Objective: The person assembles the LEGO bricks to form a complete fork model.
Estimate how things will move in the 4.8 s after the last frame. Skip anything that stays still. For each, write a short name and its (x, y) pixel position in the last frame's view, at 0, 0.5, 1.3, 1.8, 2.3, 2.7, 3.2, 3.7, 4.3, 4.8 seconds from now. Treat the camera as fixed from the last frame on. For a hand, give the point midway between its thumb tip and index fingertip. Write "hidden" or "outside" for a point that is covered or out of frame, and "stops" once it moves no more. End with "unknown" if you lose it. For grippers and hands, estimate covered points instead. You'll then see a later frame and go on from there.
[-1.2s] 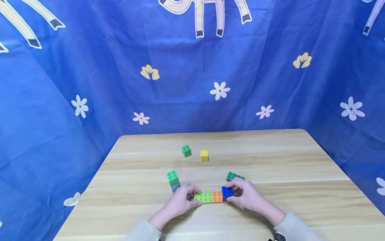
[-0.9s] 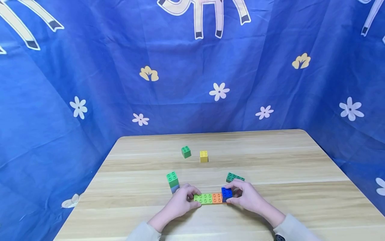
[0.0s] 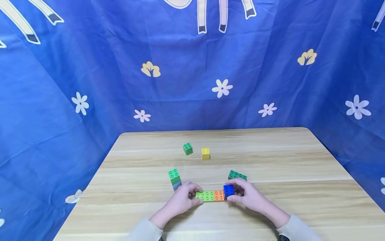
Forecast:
right hand: (216, 192) (216, 192) (219, 191) (220, 185) (215, 171) (210, 162) (205, 154) (201, 150) (199, 150) (196, 152)

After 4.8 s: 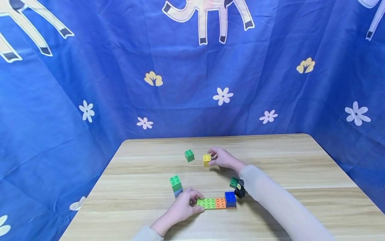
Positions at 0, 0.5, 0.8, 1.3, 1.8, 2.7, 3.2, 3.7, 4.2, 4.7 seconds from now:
yellow square brick: (207, 160) (208, 161) (208, 162) (209, 162) (213, 164) (218, 166) (219, 169) (221, 174) (220, 183) (218, 193)
right hand: (197, 158) (198, 160) (198, 161) (200, 161) (203, 162) (209, 165) (210, 168) (211, 171) (210, 182) (208, 192)

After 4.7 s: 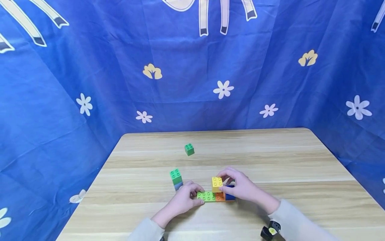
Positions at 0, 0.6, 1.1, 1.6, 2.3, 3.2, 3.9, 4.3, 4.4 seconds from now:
yellow square brick: (217, 185) (216, 191) stops
right hand: (208, 184) (206, 191) (206, 193) stops

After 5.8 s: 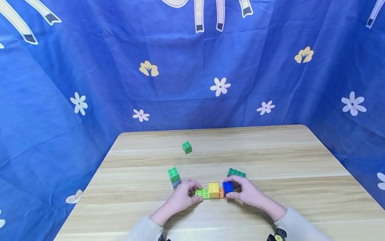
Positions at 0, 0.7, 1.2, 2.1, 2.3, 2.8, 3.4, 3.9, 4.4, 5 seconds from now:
green square brick: (187, 148) (187, 148) (187, 148) (187, 148) (187, 148) (186, 147) (185, 145) (184, 145) (181, 143) (178, 143)
left hand: (192, 196) (191, 193) (172, 163) (171, 149) (170, 148) (174, 146) (174, 145) (172, 144) (169, 142) (167, 141)

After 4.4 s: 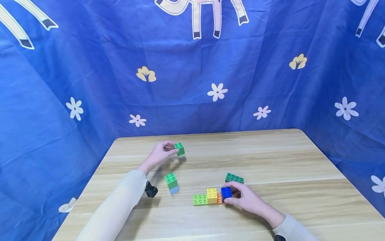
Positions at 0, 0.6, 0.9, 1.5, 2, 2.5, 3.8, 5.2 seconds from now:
green square brick: (179, 149) (177, 149) (179, 151) (186, 164) (190, 176) (196, 188) (198, 197) (198, 196)
left hand: (167, 148) (165, 148) (166, 150) (172, 162) (176, 175) (183, 188) (187, 197) (188, 200)

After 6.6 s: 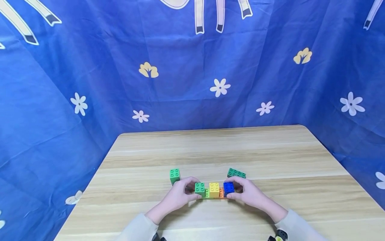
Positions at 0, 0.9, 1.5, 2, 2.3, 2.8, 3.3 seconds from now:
blue square brick: (229, 189) (230, 185) (229, 182) (229, 180) (230, 178) (233, 171) (235, 166)
yellow square brick: (214, 189) (216, 186) (215, 183) (215, 182) (216, 180) (219, 174) (221, 170)
green square brick: (200, 189) (201, 187) (201, 185) (201, 184) (201, 182) (204, 177) (206, 172)
lime green flat plate: (206, 194) (207, 191) (207, 189) (207, 187) (207, 186) (210, 181) (212, 176)
orange flat plate: (222, 193) (223, 190) (223, 186) (223, 185) (224, 183) (227, 177) (229, 172)
left hand: (191, 192) (191, 188) (191, 186) (191, 185) (191, 183) (195, 178) (196, 173)
right hand: (216, 190) (224, 185) (234, 175) (232, 175) (232, 176) stops

